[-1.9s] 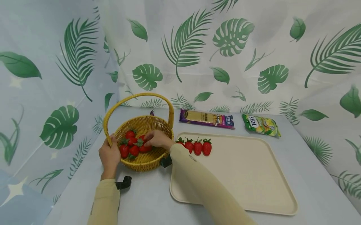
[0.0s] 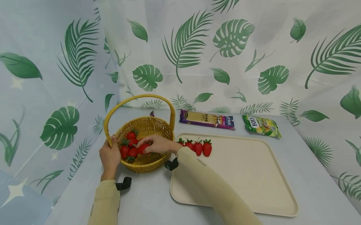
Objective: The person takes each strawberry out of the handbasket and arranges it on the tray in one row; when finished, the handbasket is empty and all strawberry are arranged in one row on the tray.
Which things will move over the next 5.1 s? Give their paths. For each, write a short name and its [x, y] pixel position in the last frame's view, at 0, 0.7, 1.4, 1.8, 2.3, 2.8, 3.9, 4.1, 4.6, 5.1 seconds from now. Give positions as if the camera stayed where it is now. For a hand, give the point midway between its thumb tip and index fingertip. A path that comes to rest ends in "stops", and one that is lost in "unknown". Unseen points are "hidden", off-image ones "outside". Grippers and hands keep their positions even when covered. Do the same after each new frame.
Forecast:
red strawberry: [143, 149] [165, 140] [199, 140] [213, 139] [225, 141] [224, 148] [217, 150] stops
right hand: [147, 150] [169, 140] [204, 137] [220, 137] [232, 136] [229, 142] [223, 145] [223, 145] [225, 143] [221, 133]

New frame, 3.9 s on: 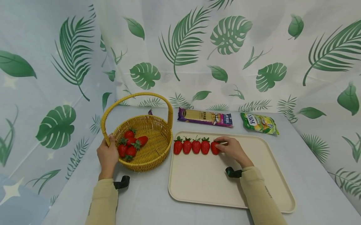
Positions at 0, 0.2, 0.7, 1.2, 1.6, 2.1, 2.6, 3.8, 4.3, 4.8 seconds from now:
red strawberry: [131, 151] [131, 151] [131, 151] [131, 151] [131, 151] [131, 151] [131, 151] [133, 158] [132, 157] [143, 148]
right hand: [221, 143] [221, 143] [223, 141] [219, 132] [187, 130] [152, 140] [141, 141] [138, 159] [136, 157] [144, 145]

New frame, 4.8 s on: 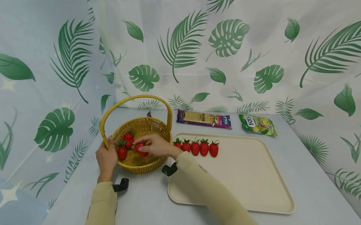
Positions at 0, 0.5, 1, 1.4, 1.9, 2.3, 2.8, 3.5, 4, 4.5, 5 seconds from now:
red strawberry: [142, 150] [161, 145] [185, 146] [197, 148] [212, 143] [224, 143] [225, 149] [223, 150] stops
right hand: [143, 147] [164, 142] [189, 142] [202, 145] [216, 140] [229, 139] [230, 145] [228, 146] [231, 143] [238, 134] [207, 130]

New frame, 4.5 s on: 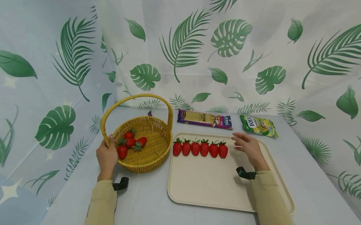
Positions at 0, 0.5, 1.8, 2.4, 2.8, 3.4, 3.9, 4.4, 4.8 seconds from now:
right hand: [239, 135] [208, 130] [148, 139] [135, 142] [132, 146] [130, 151] [130, 156] [129, 158] [129, 159]

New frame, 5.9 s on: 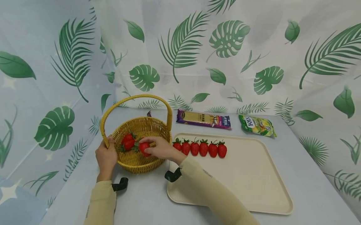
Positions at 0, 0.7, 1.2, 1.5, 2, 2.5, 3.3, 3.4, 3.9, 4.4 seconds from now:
red strawberry: [145, 149] [176, 146] [199, 141] [213, 139] [229, 137] [236, 143] [233, 150] stops
right hand: [148, 147] [179, 144] [203, 138] [217, 134] [235, 131] [240, 138] [237, 146] [237, 146] [236, 147] [242, 141]

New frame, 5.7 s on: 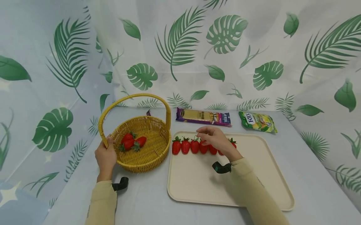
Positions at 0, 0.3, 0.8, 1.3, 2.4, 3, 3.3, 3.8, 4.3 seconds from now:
red strawberry: [140, 142] [140, 142] [140, 142] [140, 142] [140, 142] [138, 146] [135, 152] [133, 159] [134, 162]
right hand: [203, 133] [183, 133] [158, 134] [148, 133] [147, 131] [147, 140] [143, 148] [136, 155] [138, 162]

